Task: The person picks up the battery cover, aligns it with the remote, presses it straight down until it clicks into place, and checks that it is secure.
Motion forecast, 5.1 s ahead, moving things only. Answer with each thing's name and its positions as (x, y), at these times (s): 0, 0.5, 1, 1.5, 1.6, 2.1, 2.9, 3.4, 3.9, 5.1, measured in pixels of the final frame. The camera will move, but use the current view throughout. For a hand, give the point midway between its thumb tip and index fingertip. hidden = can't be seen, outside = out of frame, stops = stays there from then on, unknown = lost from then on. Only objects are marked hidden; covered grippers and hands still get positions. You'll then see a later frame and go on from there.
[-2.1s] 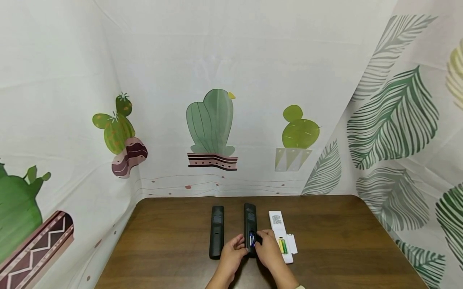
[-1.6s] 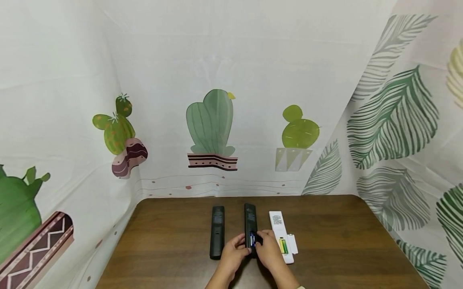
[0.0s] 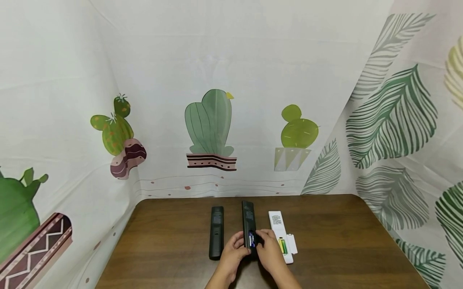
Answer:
right hand: (259, 239) (260, 236) (259, 238) (261, 234) (262, 232) (263, 228) (258, 227) (255, 228) stops

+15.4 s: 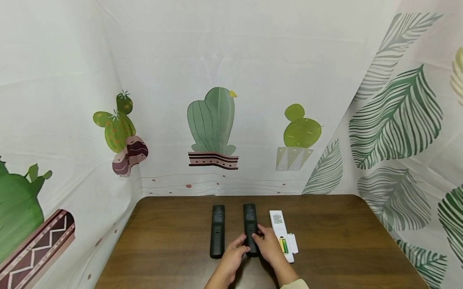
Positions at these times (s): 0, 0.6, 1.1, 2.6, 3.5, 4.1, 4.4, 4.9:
left hand: (251, 243) (251, 242) (251, 243) (247, 240) (256, 240) (262, 242) (266, 245) (268, 248)
right hand: (257, 231) (258, 230) (258, 230) (260, 231) (270, 227) (280, 227) (284, 228) (290, 231)

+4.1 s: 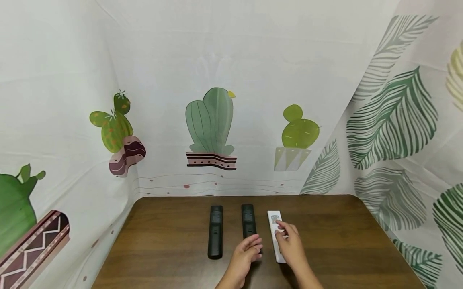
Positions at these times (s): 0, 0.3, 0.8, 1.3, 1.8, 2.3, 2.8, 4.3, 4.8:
left hand: (261, 243) (264, 245) (267, 249) (269, 250) (272, 252) (275, 253) stops
right hand: (278, 227) (282, 229) (288, 232) (291, 237) stops

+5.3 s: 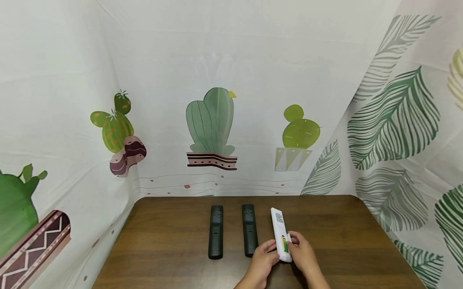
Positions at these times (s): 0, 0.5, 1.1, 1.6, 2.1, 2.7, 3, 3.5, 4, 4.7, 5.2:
white remote control: (281, 234) (280, 234) (280, 234) (280, 234) (279, 234) (279, 232) (277, 230) (273, 229) (269, 228) (264, 226) (261, 225)
white battery cover: (289, 238) (289, 238) (288, 238) (288, 238) (289, 238) (289, 236) (287, 236) (284, 235) (279, 234) (274, 233) (274, 232)
left hand: (281, 250) (281, 249) (282, 248) (282, 248) (281, 249) (279, 247) (277, 247) (272, 245) (269, 243) (264, 240) (261, 240)
right hand: (291, 239) (291, 239) (290, 238) (292, 238) (292, 238) (292, 235) (290, 234) (286, 233) (281, 232) (275, 230) (276, 228)

